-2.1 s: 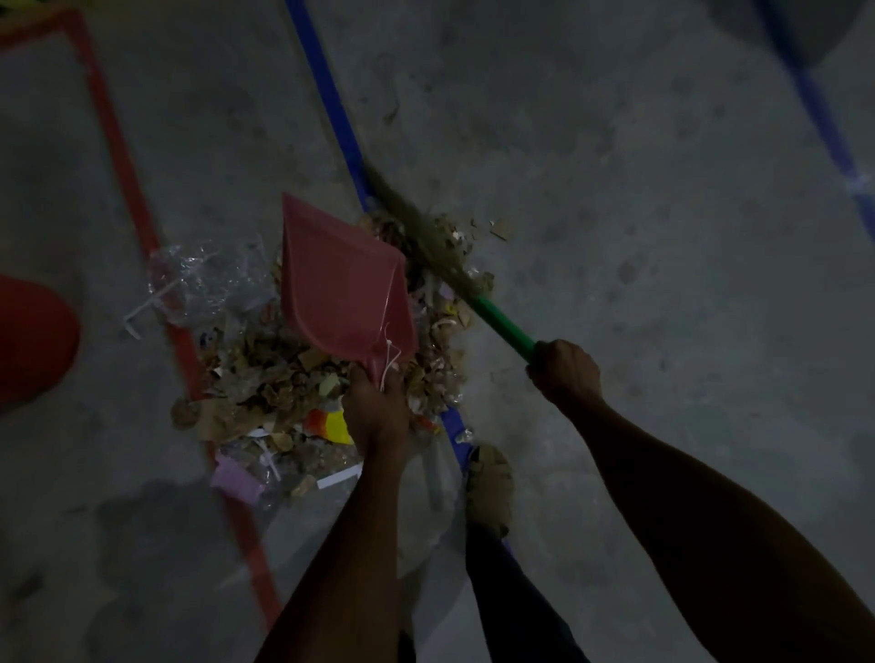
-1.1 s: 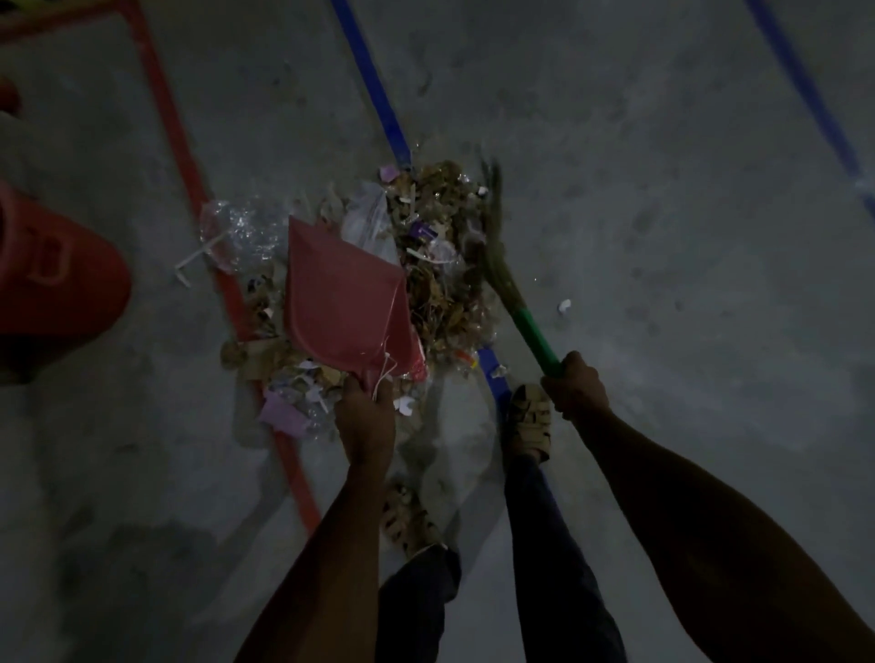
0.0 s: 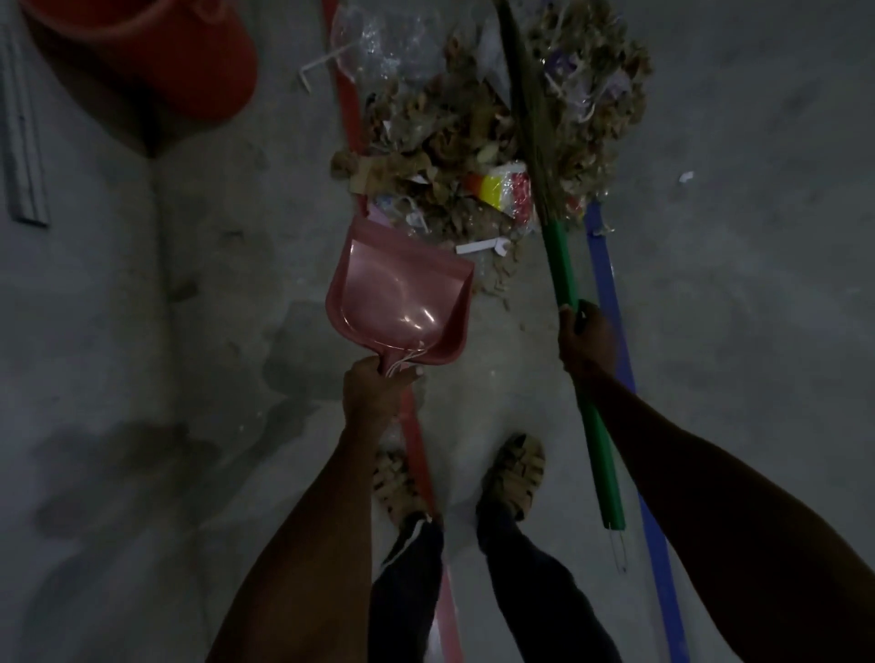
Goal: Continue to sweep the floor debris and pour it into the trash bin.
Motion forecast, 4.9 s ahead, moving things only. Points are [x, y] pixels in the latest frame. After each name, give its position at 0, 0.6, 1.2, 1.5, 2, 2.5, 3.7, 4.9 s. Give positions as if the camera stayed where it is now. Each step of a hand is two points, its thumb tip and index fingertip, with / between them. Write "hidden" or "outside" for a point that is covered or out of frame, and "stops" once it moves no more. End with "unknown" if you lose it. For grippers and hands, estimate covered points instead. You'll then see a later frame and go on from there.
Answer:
pink plastic dustpan: [401, 294] [376, 317] [377, 307] [372, 296] [382, 274] [380, 271] [378, 267] [372, 255]
grass broom with green handle: [555, 239] [466, 222] [465, 211] [477, 207] [469, 240] [458, 224] [457, 249] [435, 262]
pile of cardboard and paper scraps: [485, 123] [485, 123] [485, 123] [485, 123] [488, 132] [476, 134] [463, 138] [526, 131]
red and yellow wrapper: [503, 191] [503, 191] [503, 191] [503, 191] [503, 191] [503, 191] [490, 222] [444, 196]
pink paper piece: [379, 212] [379, 212] [379, 212] [379, 212] [381, 234] [364, 249] [362, 249] hidden
left hand: [423, 369]/[399, 382] [373, 363]/[367, 369] [365, 336]/[349, 334] [359, 323]/[343, 315] [367, 303]/[350, 295] [363, 296]/[347, 287] [363, 291]/[346, 274] [371, 285]/[352, 288]
right hand: [564, 304]/[567, 312] [484, 276]/[491, 279] [479, 251]/[488, 244] [494, 251]/[505, 247] [496, 285]/[498, 289] [488, 273]/[491, 274] [489, 289]/[495, 291] [479, 298]/[487, 304]

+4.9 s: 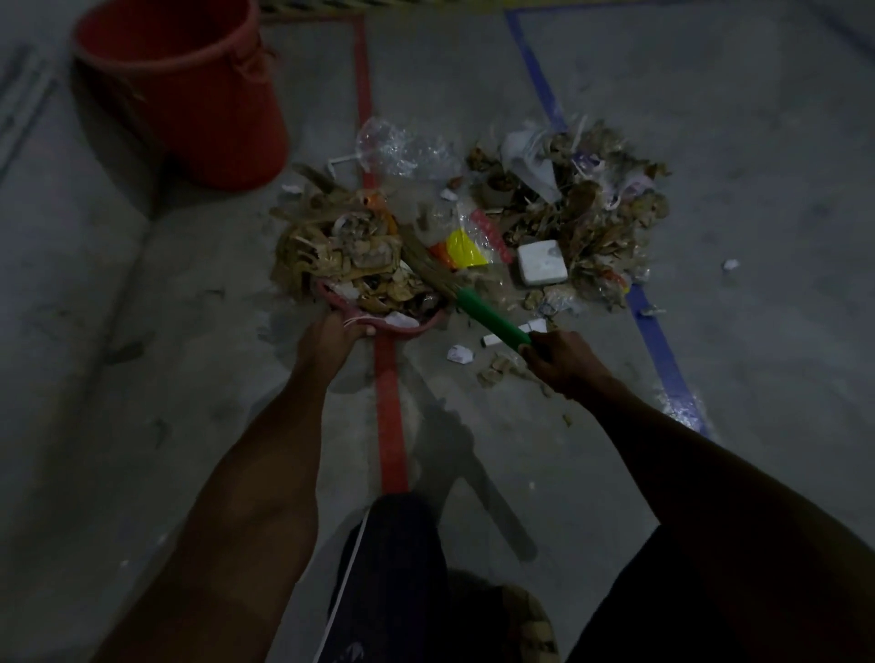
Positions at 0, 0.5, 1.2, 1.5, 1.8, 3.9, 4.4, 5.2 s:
pink plastic dustpan: [380, 290] [377, 181] outside outside outside outside outside outside
grass broom with green handle: [463, 295] [506, 181] outside outside outside outside outside outside
crumpled clear plastic bag: [405, 150] [407, 87] hidden hidden hidden [411, 145] stops
red and yellow wrapper: [472, 242] outside hidden hidden hidden [427, 113] stops
left hand: [374, 327]/[347, 334] [360, 238]/[317, 256] outside outside outside outside unknown
right hand: [525, 345]/[533, 358] [612, 277]/[620, 300] unknown

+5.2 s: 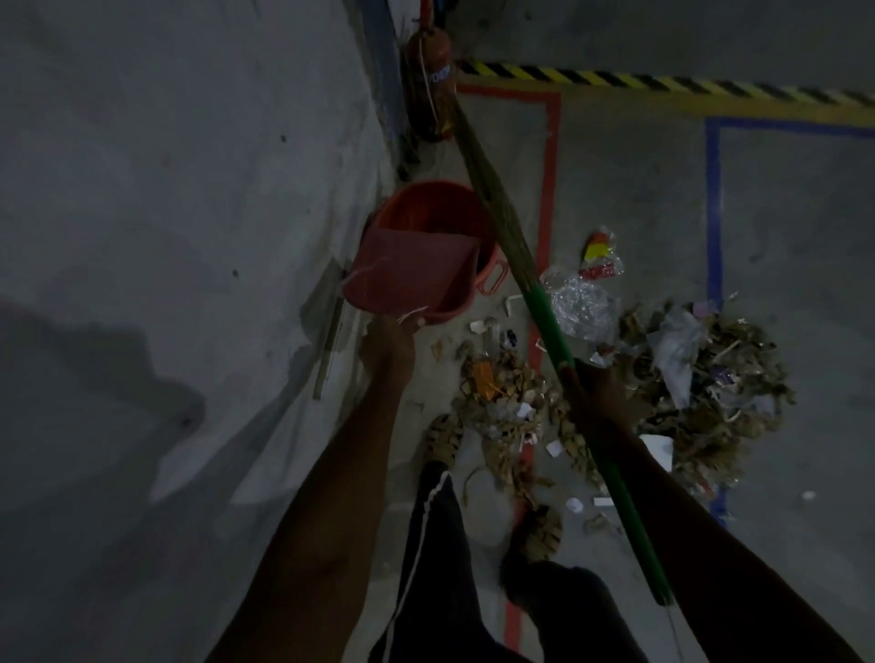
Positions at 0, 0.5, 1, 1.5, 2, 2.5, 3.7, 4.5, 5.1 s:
pink plastic dustpan: [412, 271] [398, 413] [340, 541] [340, 492] [365, 490] [440, 483] [468, 614] [369, 592] [413, 608]
grass broom with green handle: [536, 298] [533, 416] [452, 496] [413, 438] [447, 455] [588, 494] [640, 587] [457, 546] [549, 561]
pile of cardboard and paper scraps: [690, 390] [690, 390] [690, 390] [690, 390] [690, 390] [648, 469] [707, 551] [674, 392] [674, 392]
left hand: [418, 314]/[390, 321] [423, 478]/[401, 486] [378, 597]/[342, 598] [365, 540]/[336, 543] [380, 540]/[352, 535] [446, 539]/[417, 531] outside [397, 652]/[363, 659] outside
right hand: [563, 363]/[561, 382] [568, 478]/[569, 499] [497, 552]/[501, 563] [434, 458]/[443, 463] [460, 476]/[461, 482] [582, 520]/[578, 525] [644, 617]/[644, 632] [473, 566]/[477, 570] [568, 608]/[563, 622]

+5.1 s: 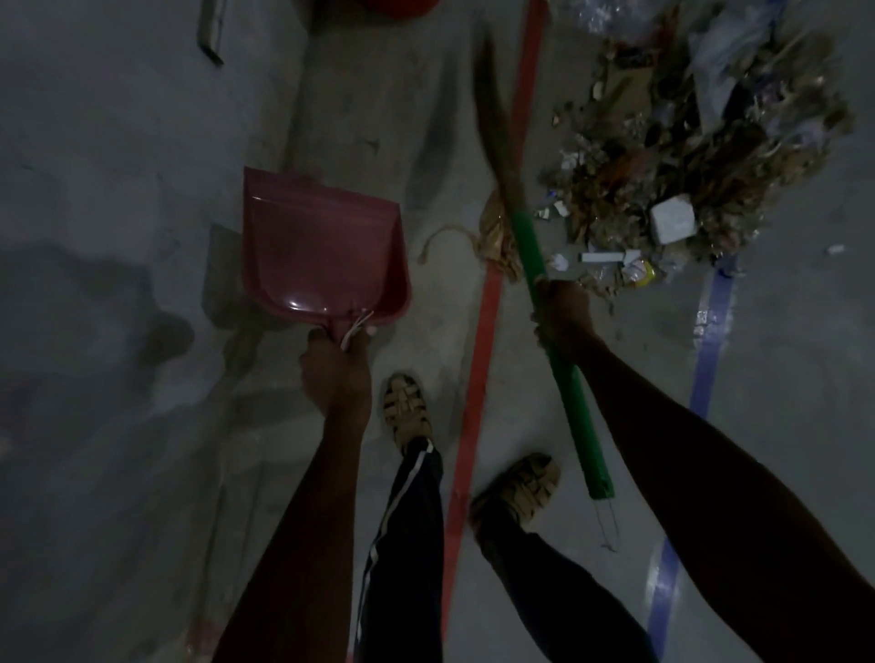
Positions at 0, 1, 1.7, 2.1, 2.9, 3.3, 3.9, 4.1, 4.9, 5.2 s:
pink plastic dustpan: [325, 250] [451, 284] [465, 190] outside outside outside outside outside outside outside
grass broom with green handle: [522, 226] [593, 311] [628, 185] outside outside outside outside outside [578, 39] [605, 51]
pile of cardboard and paper scraps: [690, 137] [690, 137] [690, 137] [690, 137] [690, 137] [710, 91] outside outside outside [715, 47]
crumpled clear plastic bag: [604, 11] [604, 11] [604, 11] [604, 11] [604, 11] outside outside outside outside outside
left hand: [370, 325]/[336, 342] [484, 353]/[440, 368] [486, 277]/[446, 297] outside/[426, 36] outside outside outside outside outside outside
right hand: [542, 283]/[534, 305] [610, 372]/[604, 395] [646, 253]/[635, 283] [637, 50]/[621, 97] outside outside outside outside/[543, 1] [552, 70]/[551, 84] [577, 98]/[574, 119]

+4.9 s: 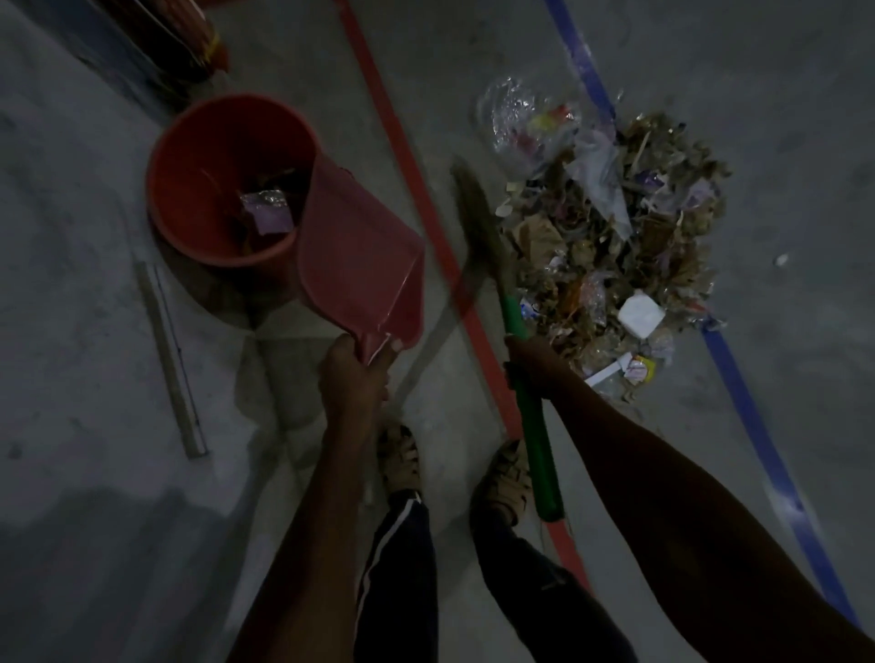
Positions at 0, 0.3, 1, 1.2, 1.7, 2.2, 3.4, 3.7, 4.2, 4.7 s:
pink plastic dustpan: [358, 260] [393, 268] [464, 423] [521, 475] [607, 569] [624, 588] [643, 481] [611, 475] [566, 472] [567, 443]
grass broom with green handle: [511, 309] [542, 315] [616, 435] [688, 474] [782, 577] [698, 581] [799, 435] [730, 374] [702, 354] [701, 367]
pile of cardboard and paper scraps: [612, 246] [617, 246] [615, 261] [615, 261] [615, 261] [704, 407] [591, 245] stops
left hand: [402, 337]/[379, 360] [436, 341]/[411, 368] [510, 504]/[468, 516] [561, 566]/[521, 576] [652, 656]/outside outside [668, 565]/[621, 559] [629, 534]/[599, 533] [567, 519]/[549, 516] [565, 480]/[531, 468]
right hand: [504, 340]/[511, 353] [543, 362]/[550, 377] [624, 510]/[634, 526] [690, 566]/[693, 573] [773, 639]/[757, 639] [708, 641]/[695, 646] [780, 509]/[794, 508] [727, 431]/[739, 427] [685, 404]/[698, 401] [685, 406]/[697, 402]

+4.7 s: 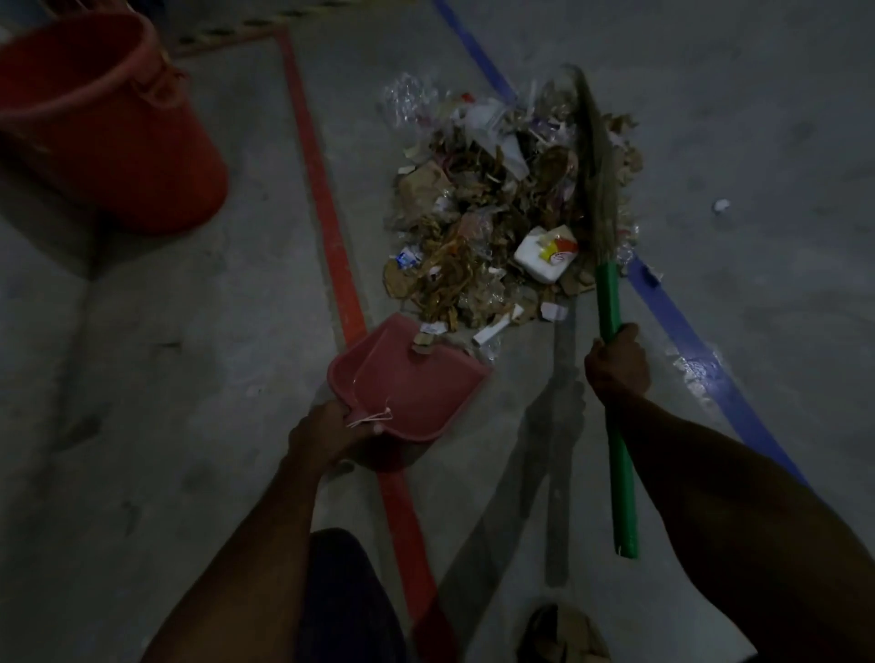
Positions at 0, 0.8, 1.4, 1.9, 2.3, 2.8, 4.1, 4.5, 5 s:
pink plastic dustpan: [409, 379] [432, 361] [428, 353] [415, 349] [362, 353] [372, 328] [356, 303] [284, 180] outside
grass broom with green handle: [607, 276] [562, 329] [531, 349] [546, 346] [531, 329] [505, 330] [449, 321] [419, 188] hidden
pile of cardboard and paper scraps: [506, 212] [503, 209] [491, 213] [471, 220] [469, 217] [458, 214] [529, 166] stops
small white square box: [545, 253] [517, 266] [480, 231] [547, 243] stops
translucent white plastic bag: [495, 133] [495, 133] [472, 125] [456, 125] stops
left hand: [391, 425]/[363, 429] [405, 395]/[380, 380] [392, 382]/[364, 368] [381, 384]/[348, 373] [337, 390]/[304, 381] [347, 362]/[314, 352] [358, 348]/[331, 342] [265, 236]/[221, 253] unknown
right hand: [599, 341]/[618, 338] [575, 399]/[588, 392] [567, 416]/[577, 407] [572, 420]/[584, 408] [546, 395]/[562, 385] [539, 388]/[548, 380] [506, 382]/[513, 365] [513, 285]/[520, 260] unknown

